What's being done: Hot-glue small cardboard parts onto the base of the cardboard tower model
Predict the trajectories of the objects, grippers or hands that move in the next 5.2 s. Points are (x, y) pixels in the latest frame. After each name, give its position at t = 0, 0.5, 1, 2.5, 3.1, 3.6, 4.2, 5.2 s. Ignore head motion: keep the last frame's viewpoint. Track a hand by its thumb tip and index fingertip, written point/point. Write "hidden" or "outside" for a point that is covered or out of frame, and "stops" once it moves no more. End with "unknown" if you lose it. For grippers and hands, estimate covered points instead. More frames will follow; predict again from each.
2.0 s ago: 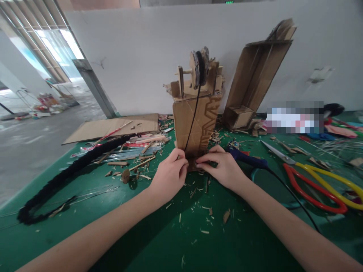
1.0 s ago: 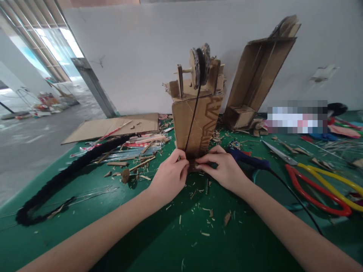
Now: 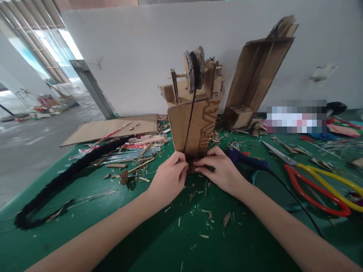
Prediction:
left hand: (185, 167)/(188, 171) (174, 171)/(175, 163) (171, 163)/(175, 166) (173, 168)/(173, 171) (174, 170)/(173, 174) (173, 167)/(170, 174) (173, 170)/(171, 176) (183, 166)/(183, 172)
right hand: (197, 167)/(193, 164) (196, 165)/(191, 162) (193, 165)/(189, 162) (190, 173)/(180, 158) (188, 167)/(177, 160) (183, 176)/(175, 163) (179, 177)/(171, 169) (192, 165)/(187, 166)

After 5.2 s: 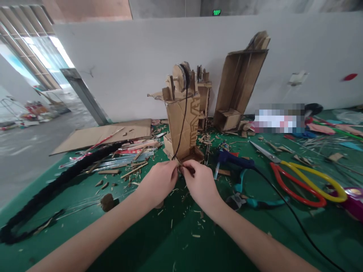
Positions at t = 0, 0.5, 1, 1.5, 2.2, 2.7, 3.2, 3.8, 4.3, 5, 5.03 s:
cardboard tower model with pulley, black cord and printed lettering: (183, 122) (186, 123) (180, 122) (180, 123) (178, 123) (178, 123) (175, 124) (178, 124) (177, 124) (173, 120) (173, 120)
left hand: (175, 169)/(176, 174) (174, 171)/(177, 173) (172, 169)/(174, 174) (171, 169)/(173, 175) (166, 167)/(166, 174) (167, 170)/(164, 177) (168, 171)/(165, 177) (169, 170)/(167, 177) (168, 170)/(167, 177) (161, 165)/(161, 168) (161, 164)/(162, 167)
right hand: (184, 168)/(179, 169) (184, 169)/(177, 165) (181, 168)/(176, 166) (179, 168)/(175, 168) (179, 170)/(170, 165) (180, 168)/(172, 166) (178, 170)/(172, 167) (177, 169)/(171, 167) (179, 171)/(172, 167) (174, 173)/(167, 162) (174, 173)/(167, 162)

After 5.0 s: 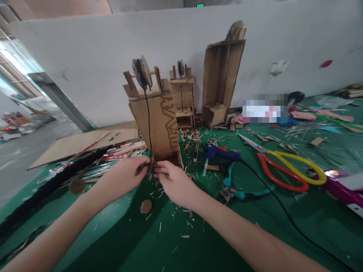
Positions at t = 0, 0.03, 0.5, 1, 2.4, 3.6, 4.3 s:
cardboard tower model with pulley, black cord and printed lettering: (155, 120) (156, 120) (154, 121) (155, 120) (153, 120) (153, 120) (147, 122)
left hand: (147, 168)/(148, 171) (147, 167)/(149, 170) (148, 172)/(148, 159) (152, 171)/(154, 160) (151, 169)/(152, 162) (151, 170)/(156, 163) (152, 171)/(154, 168)
right hand: (161, 175)/(153, 164) (161, 175)/(153, 164) (167, 174)/(159, 170) (183, 192)/(182, 193) (174, 166)/(171, 167) (168, 164)/(168, 168) (164, 166)/(167, 168)

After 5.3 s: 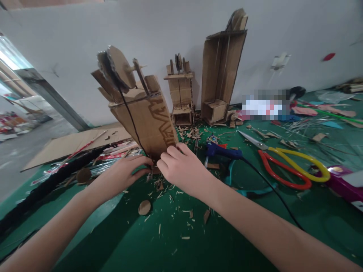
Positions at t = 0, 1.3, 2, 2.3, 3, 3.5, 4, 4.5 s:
cardboard tower model with pulley, black cord and printed lettering: (145, 121) (153, 116) (157, 118) (154, 120) (158, 131) (157, 136) (153, 135) (154, 136)
left hand: (150, 170)/(152, 167) (146, 165)/(148, 167) (149, 166)/(151, 169) (152, 170)/(153, 172) (151, 173)/(151, 182) stops
right hand: (168, 164)/(165, 168) (151, 178)/(147, 165) (161, 165)/(156, 167) (160, 163)/(159, 166) (158, 166)/(159, 170) (158, 168)/(160, 170) (158, 168)/(159, 169) (158, 169)/(157, 171)

